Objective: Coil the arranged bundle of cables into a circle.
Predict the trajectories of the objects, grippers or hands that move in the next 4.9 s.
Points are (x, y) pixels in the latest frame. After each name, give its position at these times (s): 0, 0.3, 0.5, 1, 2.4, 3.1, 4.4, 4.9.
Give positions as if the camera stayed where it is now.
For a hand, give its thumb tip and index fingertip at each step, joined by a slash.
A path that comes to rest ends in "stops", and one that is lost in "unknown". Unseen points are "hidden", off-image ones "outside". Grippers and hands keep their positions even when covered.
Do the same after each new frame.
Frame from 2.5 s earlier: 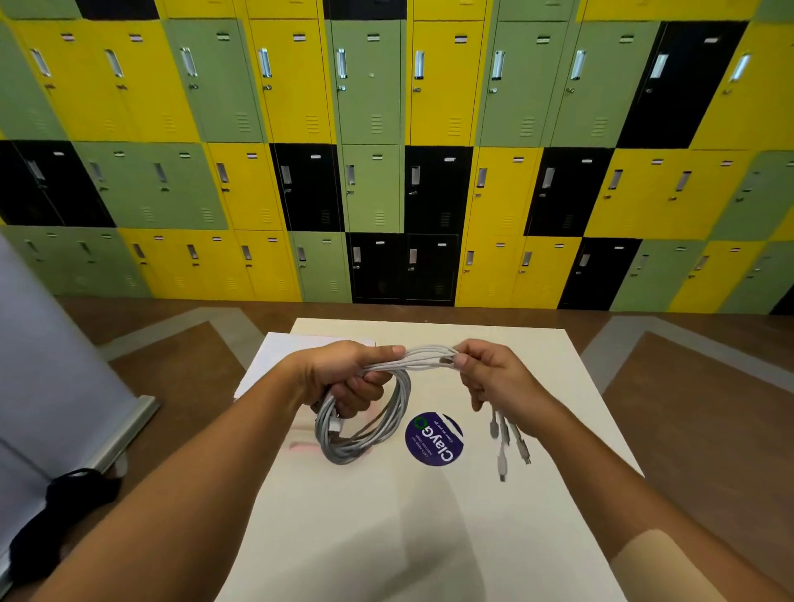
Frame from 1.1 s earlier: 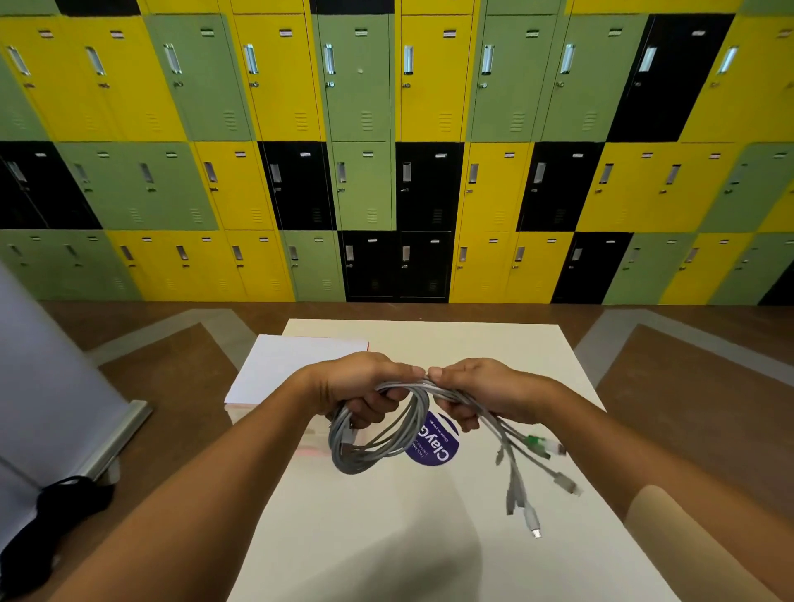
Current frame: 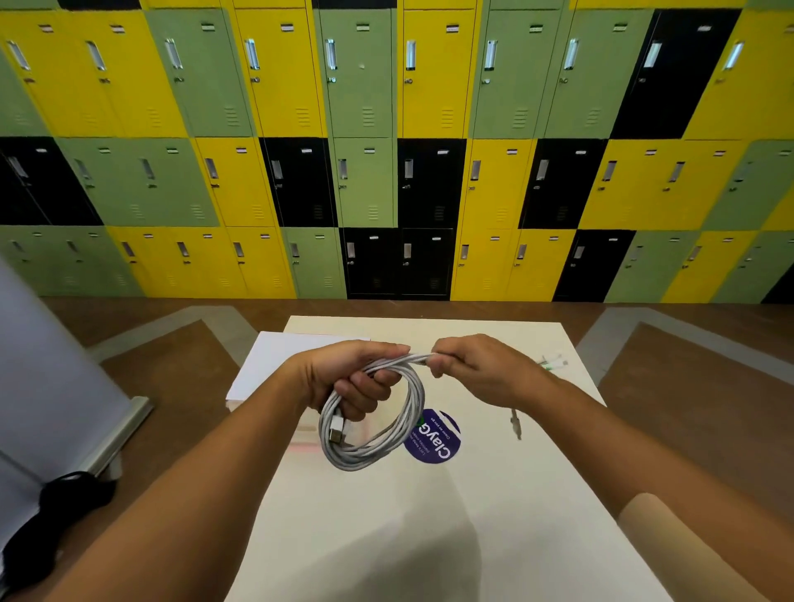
bundle of grey-white USB cables: (378, 412) (386, 412) (393, 419) (388, 410) (394, 406) (387, 395) (405, 371) (405, 373)
left hand: (411, 352)/(379, 379) (421, 370)/(398, 399) (423, 370)/(392, 393) (415, 350)/(386, 380) (417, 348)/(388, 376) (394, 338)/(368, 366) (407, 312)/(388, 346) (403, 314)/(384, 346)
right hand: (427, 354)/(437, 374) (436, 360)/(460, 388) (439, 361)/(463, 392) (432, 342)/(432, 359) (438, 347)/(441, 383) (458, 362)/(445, 377) (450, 365)/(477, 402) (463, 368)/(457, 395)

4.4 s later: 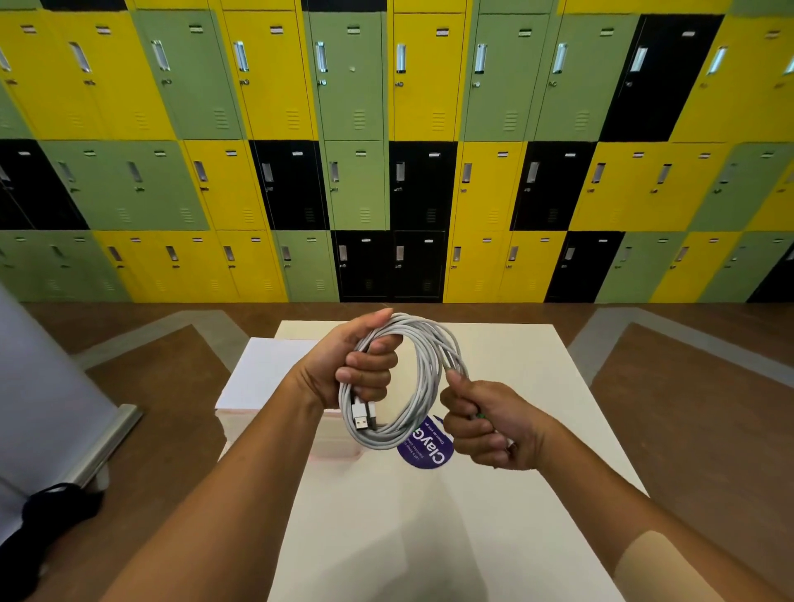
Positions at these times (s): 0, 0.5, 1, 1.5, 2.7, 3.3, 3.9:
bundle of grey-white USB cables: (397, 379) (398, 380) (393, 380) (404, 386) (405, 395) (431, 409) (433, 416)
left hand: (399, 319)/(379, 353) (394, 320)/(375, 353) (385, 324)/(372, 356) (404, 329)/(392, 360) (400, 333)/(387, 366) (432, 344)/(416, 380) (442, 354)/(420, 388)
right hand: (443, 371)/(470, 409) (456, 374)/(450, 401) (437, 376)/(445, 377) (461, 381)/(462, 398) (448, 383)/(472, 411) (438, 410)/(437, 402) (462, 405)/(452, 408)

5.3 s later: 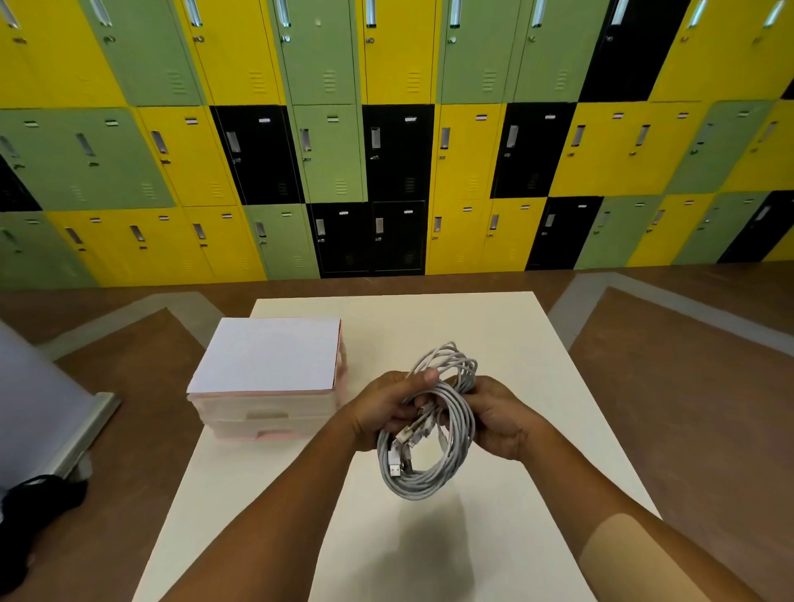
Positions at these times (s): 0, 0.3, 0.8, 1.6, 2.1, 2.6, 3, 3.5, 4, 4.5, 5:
bundle of grey-white USB cables: (429, 425) (427, 418) (433, 428) (401, 411) (432, 382) (432, 374) (404, 377) (424, 378) (424, 377) (411, 375) (410, 372)
left hand: (439, 372)/(417, 403) (446, 382)/(434, 401) (450, 399)/(443, 409) (415, 370)/(416, 374) (446, 348)/(436, 355) (445, 360)/(422, 377) (401, 337)/(395, 354) (434, 340)/(420, 354) (432, 341)/(423, 352) (413, 331)/(398, 335) (406, 327)/(402, 319)
right hand: (434, 405)/(423, 400) (435, 399)/(423, 392) (437, 410)/(423, 413) (415, 374)/(393, 401) (437, 392)/(431, 375) (438, 414)/(434, 417) (425, 388)/(430, 407) (431, 409)/(432, 413) (424, 394)/(415, 391) (424, 362)/(411, 385) (442, 393)/(423, 394)

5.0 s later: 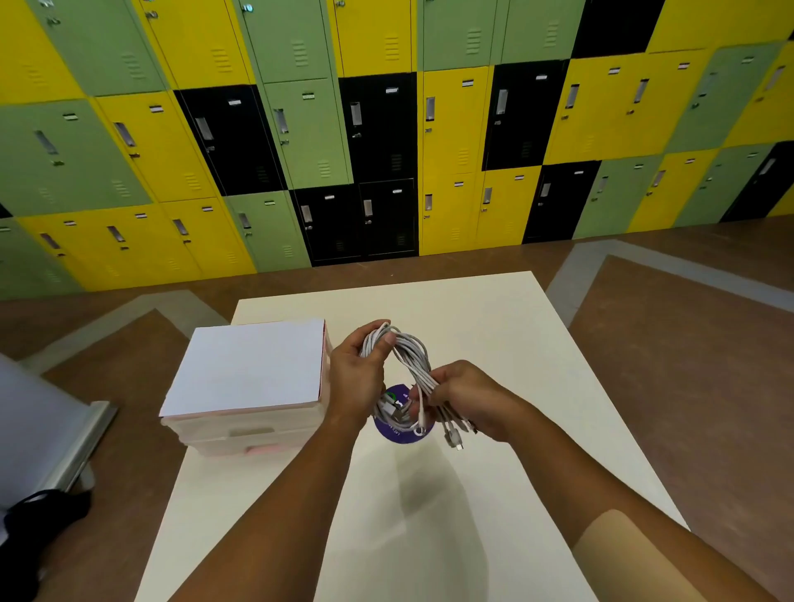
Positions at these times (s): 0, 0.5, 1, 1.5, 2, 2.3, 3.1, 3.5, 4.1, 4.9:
bundle of grey-white USB cables: (401, 380) (396, 366) (403, 373) (398, 369) (414, 367) (420, 360) (419, 360) (408, 365) (406, 365) (410, 370)
left hand: (393, 330)/(388, 321) (386, 319)/(382, 312) (403, 330)/(400, 322) (389, 326)/(396, 324) (397, 342)/(404, 346) (397, 350)/(412, 349) (413, 364)/(415, 360) (394, 338)/(397, 355) (387, 337)/(392, 352) (408, 342)/(391, 313)
right hand: (437, 401)/(417, 403) (410, 389)/(412, 387) (431, 389)/(435, 382) (423, 376)/(446, 388) (434, 350)/(433, 351) (446, 348)/(442, 347) (447, 348)/(445, 346) (427, 361)/(437, 365) (429, 357)/(435, 374) (437, 360)/(446, 363)

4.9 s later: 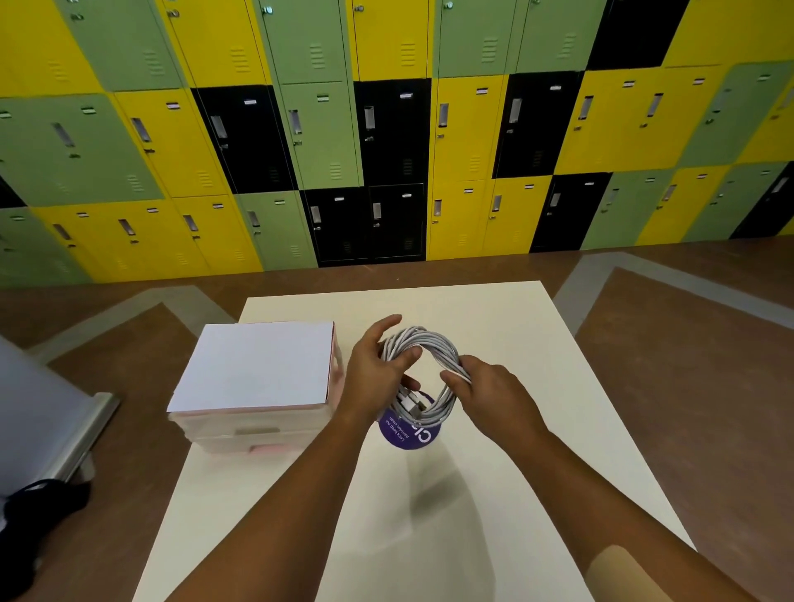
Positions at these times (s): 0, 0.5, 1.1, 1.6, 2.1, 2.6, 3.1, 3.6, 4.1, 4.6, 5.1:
bundle of grey-white USB cables: (419, 376) (413, 374) (402, 378) (418, 384) (418, 390) (424, 393) (421, 382) (417, 403) (418, 376) (419, 382) (416, 386)
left hand: (419, 348)/(403, 318) (401, 340)/(396, 337) (390, 331)/(381, 334) (399, 345)/(410, 329) (423, 365)/(404, 351) (420, 363)/(428, 345) (407, 342)/(418, 339) (412, 356)/(420, 363) (414, 344)/(415, 343) (427, 356)/(422, 351) (430, 352)/(429, 351)
right hand: (447, 367)/(456, 370) (421, 376)/(433, 380) (416, 383)/(425, 400) (453, 353)/(448, 370) (450, 357)/(442, 375) (450, 379)/(460, 387) (427, 363)/(435, 384) (442, 353)/(459, 361) (467, 348)/(454, 359) (470, 321)/(457, 335) (451, 373)/(438, 371)

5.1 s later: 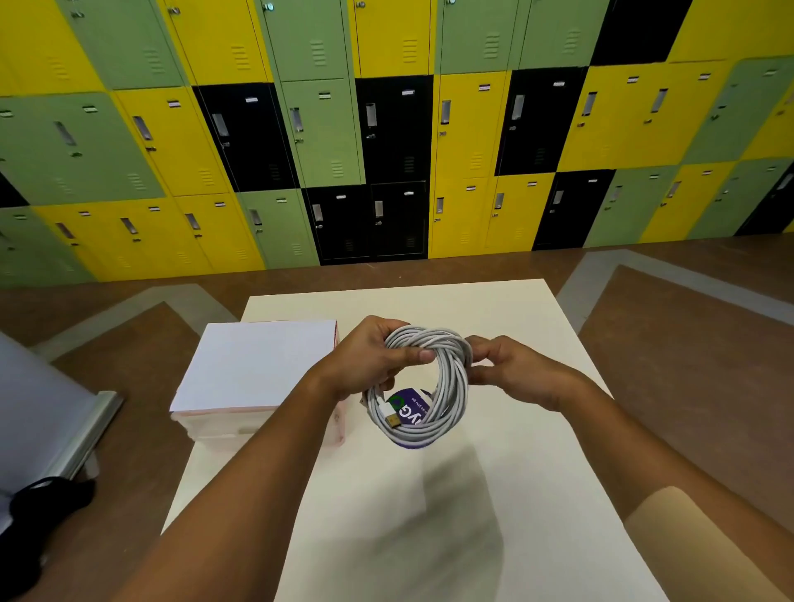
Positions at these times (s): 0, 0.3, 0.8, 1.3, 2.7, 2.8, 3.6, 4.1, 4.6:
bundle of grey-white USB cables: (419, 386) (424, 381) (435, 373) (438, 366) (434, 368) (431, 368) (423, 362) (419, 362) (429, 365)
left hand: (434, 352)/(432, 351) (435, 346)/(435, 347) (439, 342)/(446, 337) (430, 337)/(442, 340) (443, 339)/(425, 340) (435, 338)/(418, 341) (402, 337)/(403, 358) (400, 342)/(405, 349) (400, 359)/(411, 375)
right hand: (454, 373)/(441, 370) (452, 363)/(442, 366) (452, 347)/(435, 338) (454, 355)/(428, 341) (446, 375)/(455, 361) (446, 375)/(448, 353) (447, 357)/(448, 352) (448, 351)/(442, 334) (456, 357)/(454, 338)

